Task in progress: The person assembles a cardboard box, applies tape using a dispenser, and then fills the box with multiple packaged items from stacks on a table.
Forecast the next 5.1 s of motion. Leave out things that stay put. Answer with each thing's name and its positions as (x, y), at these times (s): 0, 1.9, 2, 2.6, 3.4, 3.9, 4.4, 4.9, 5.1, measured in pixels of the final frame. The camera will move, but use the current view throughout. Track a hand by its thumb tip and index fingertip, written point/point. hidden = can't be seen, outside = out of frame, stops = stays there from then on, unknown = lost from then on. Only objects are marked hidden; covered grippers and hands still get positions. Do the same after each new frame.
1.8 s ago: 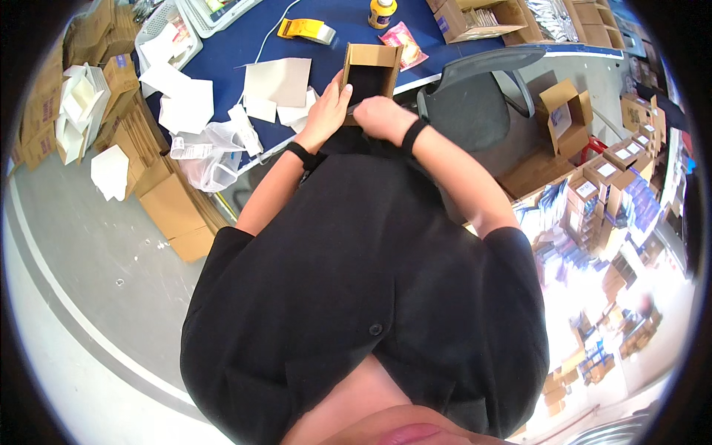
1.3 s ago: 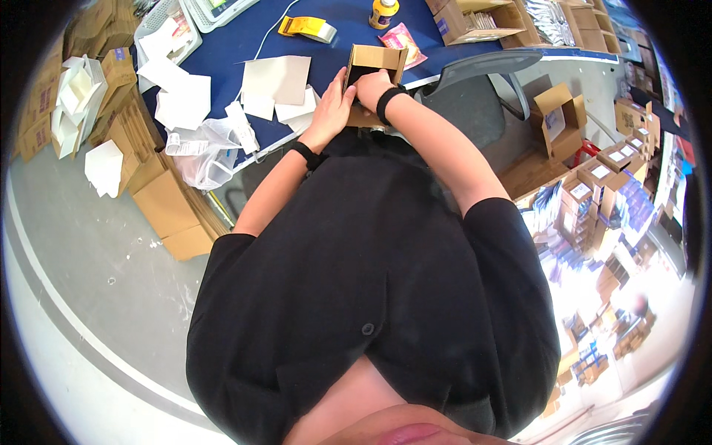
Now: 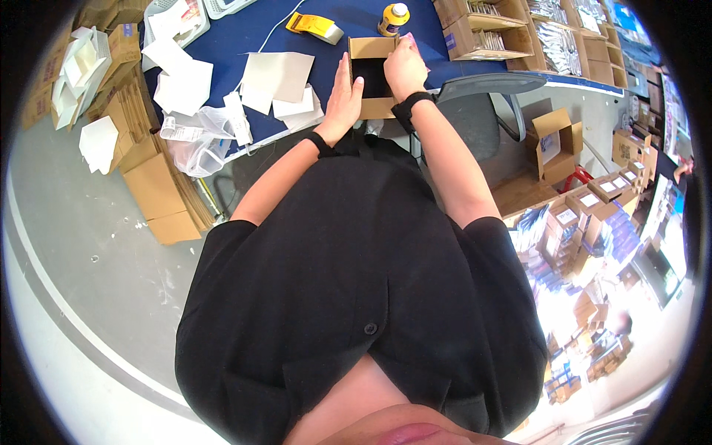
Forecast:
small brown cardboard box: (373, 77) (370, 71) (370, 67) (360, 85) (350, 78) (343, 76) (329, 71) stops
yellow tape dispenser: (315, 28) (315, 28) (315, 28) (315, 28) (318, 27) (380, 51) (375, 61) (380, 68) (379, 69)
left hand: (362, 79)/(344, 55) (364, 41)/(350, 37) (362, 39)/(348, 35) (307, 36)/(303, 33) (372, 79)/(364, 72) (359, 72)/(359, 64) (342, 57)/(350, 52) (344, 40)/(350, 34) (345, 42)/(347, 38)
right hand: (394, 54)/(402, 45) (366, 76)/(377, 42) (366, 75)/(376, 39) (383, 47)/(387, 35) (317, 22)/(309, 15) (387, 60)/(381, 26) (380, 73)/(377, 39) (384, 78)/(380, 46) (383, 77)/(379, 47)

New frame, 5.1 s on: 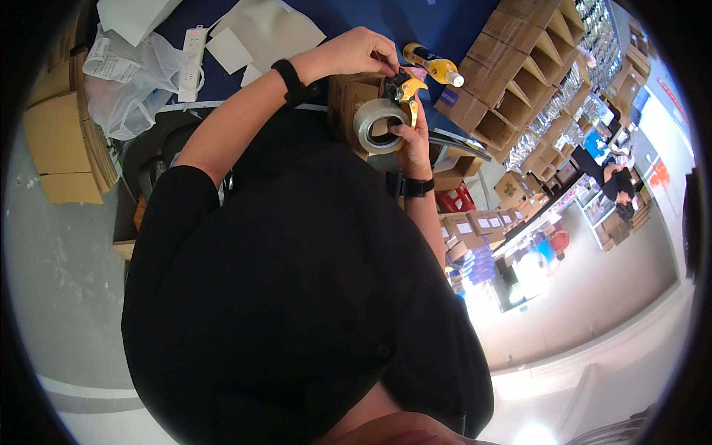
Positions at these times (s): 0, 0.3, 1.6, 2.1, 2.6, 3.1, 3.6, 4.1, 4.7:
left hand: (388, 71)/(392, 68) (387, 65)/(388, 62) (384, 57)/(382, 54) (371, 49)/(355, 57) (360, 76)/(355, 72) (372, 61)/(367, 61) (371, 54)/(368, 55) (371, 50)/(372, 51) (368, 46)/(370, 45)
right hand: (394, 129)/(406, 90) (395, 126)/(407, 89) (385, 122)/(406, 84) (380, 130)/(400, 95) (381, 130)/(403, 95) (379, 130)/(399, 94) (384, 126)/(402, 91) (376, 126)/(402, 86) (416, 127)/(395, 98)

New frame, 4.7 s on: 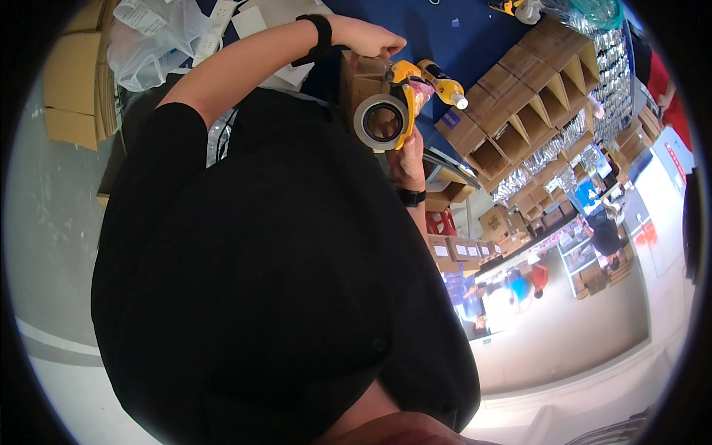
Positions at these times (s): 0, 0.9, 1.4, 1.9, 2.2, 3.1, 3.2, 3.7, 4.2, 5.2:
small brown cardboard box: (363, 89) (363, 92) (368, 101) (381, 114) (382, 117) (375, 122) (373, 123) (370, 127) (373, 132) (376, 134)
yellow tape dispenser: (390, 108) (390, 104) (403, 101) (426, 87) (424, 90) (417, 106) (413, 108) (399, 130) (391, 132) (375, 148)
left hand: (385, 53)/(387, 53) (392, 63)/(385, 60) (373, 69)/(385, 61) (384, 88)/(382, 71) (386, 85)/(390, 65) (390, 78)/(393, 55) (390, 77)/(393, 59) (382, 80)/(393, 69) (384, 83)/(392, 73) (403, 97)/(412, 90)
right hand: (412, 138)/(398, 108) (384, 155)/(388, 132) (415, 141)/(411, 115) (465, 101)/(450, 80) (454, 116)/(439, 88) (430, 134)/(426, 112) (423, 136)/(421, 114) (394, 160)/(394, 143) (399, 158)/(385, 152) (377, 171)/(367, 160)

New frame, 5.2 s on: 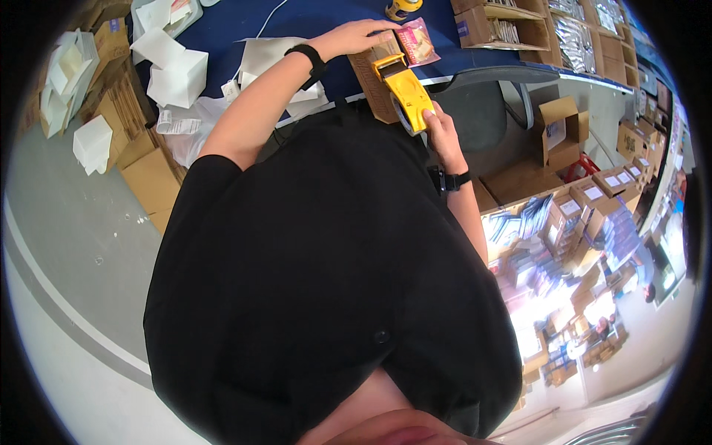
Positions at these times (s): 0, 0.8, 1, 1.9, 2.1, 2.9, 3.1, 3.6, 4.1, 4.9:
small brown cardboard box: (378, 76) (380, 84) (383, 87) (379, 91) (379, 90) (378, 87) (381, 86) (383, 85) (386, 84) (172, 127)
yellow tape dispenser: (405, 93) (425, 136) (441, 165) (437, 171) (436, 165) (418, 141) (418, 139) (402, 122) (429, 131) (335, 10)
left hand: (385, 39)/(391, 31) (375, 53)/(380, 45) (371, 53)/(377, 46) (369, 50)/(373, 43) (368, 49)/(371, 43) (399, 113)/(419, 92) (399, 126)/(422, 105) (392, 131)/(423, 105) (376, 109)/(419, 99) (135, 209)/(120, 179)
right hand: (423, 110)/(413, 111) (446, 152)/(453, 167) (460, 180)/(456, 188) (455, 184)/(455, 183) (451, 177)/(452, 176) (431, 150)/(432, 150) (428, 148)/(432, 150) (415, 128)/(416, 134) (434, 132)/(440, 146) (335, 21)/(338, 19)

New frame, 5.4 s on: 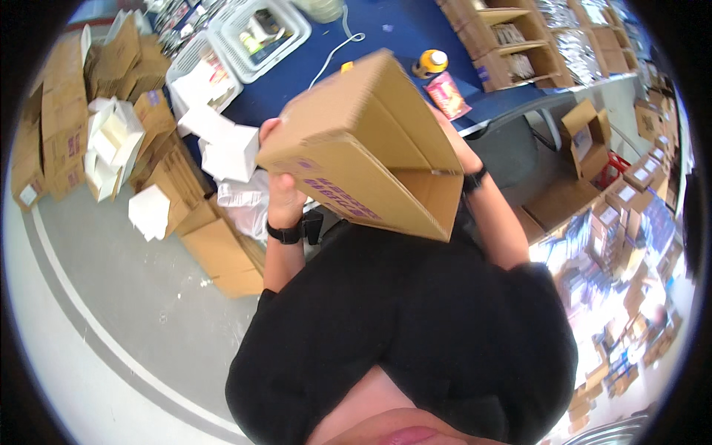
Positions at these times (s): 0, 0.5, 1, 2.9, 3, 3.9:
small brown cardboard box: (367, 150) (514, 230) (546, 273) (524, 293) (524, 294) (530, 301)
left hand: (288, 180)/(279, 125) (522, 205)/(536, 167) (581, 254)/(586, 249) (553, 248)/(555, 247) (552, 247)/(556, 247) (543, 249)/(554, 246)
right hand: (420, 106)/(402, 103) (539, 254)/(544, 230) (547, 302)/(552, 291) (513, 307)/(513, 312) (513, 309)/(512, 313) (521, 315)/(521, 320)

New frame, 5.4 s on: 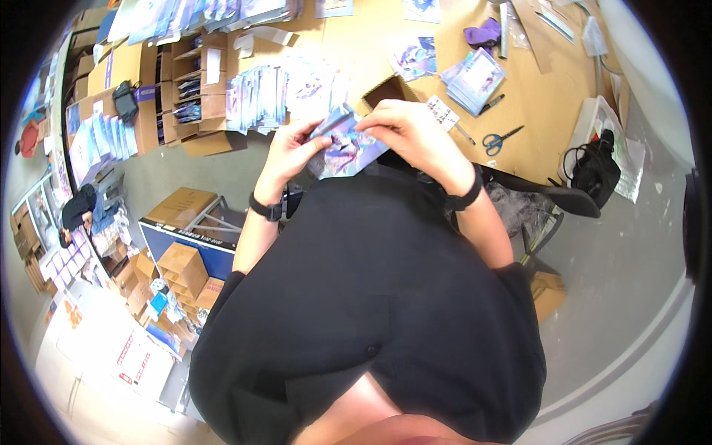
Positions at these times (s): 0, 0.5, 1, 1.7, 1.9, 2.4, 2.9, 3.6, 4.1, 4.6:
blue-purple illustrated packet: (346, 145) (367, 162) (371, 163) (363, 161) (358, 162) (360, 151) (339, 112) (329, 91) (318, 96) (318, 96)
white label paper strip: (264, 37) (264, 37) (264, 37) (264, 37) (264, 37) (264, 37) (264, 37) (264, 37) (268, 48) (287, 76)
left hand: (328, 140)/(328, 117) (358, 171)/(358, 134) (353, 165)/(356, 138) (351, 168)/(353, 137) (343, 157)/(345, 134) (348, 151)/(342, 141) (252, 89)/(253, 82) (249, 51)/(246, 46) (246, 103)/(251, 87) (262, 86)/(248, 72)
right hand: (373, 128)/(366, 120) (392, 158)/(381, 137) (420, 133)/(423, 125) (437, 135)/(433, 127) (398, 166)/(392, 145) (391, 157)/(380, 138) (364, 96)/(359, 91) (338, 72)/(339, 64) (290, 36)/(284, 35) (344, 108)/(351, 107)

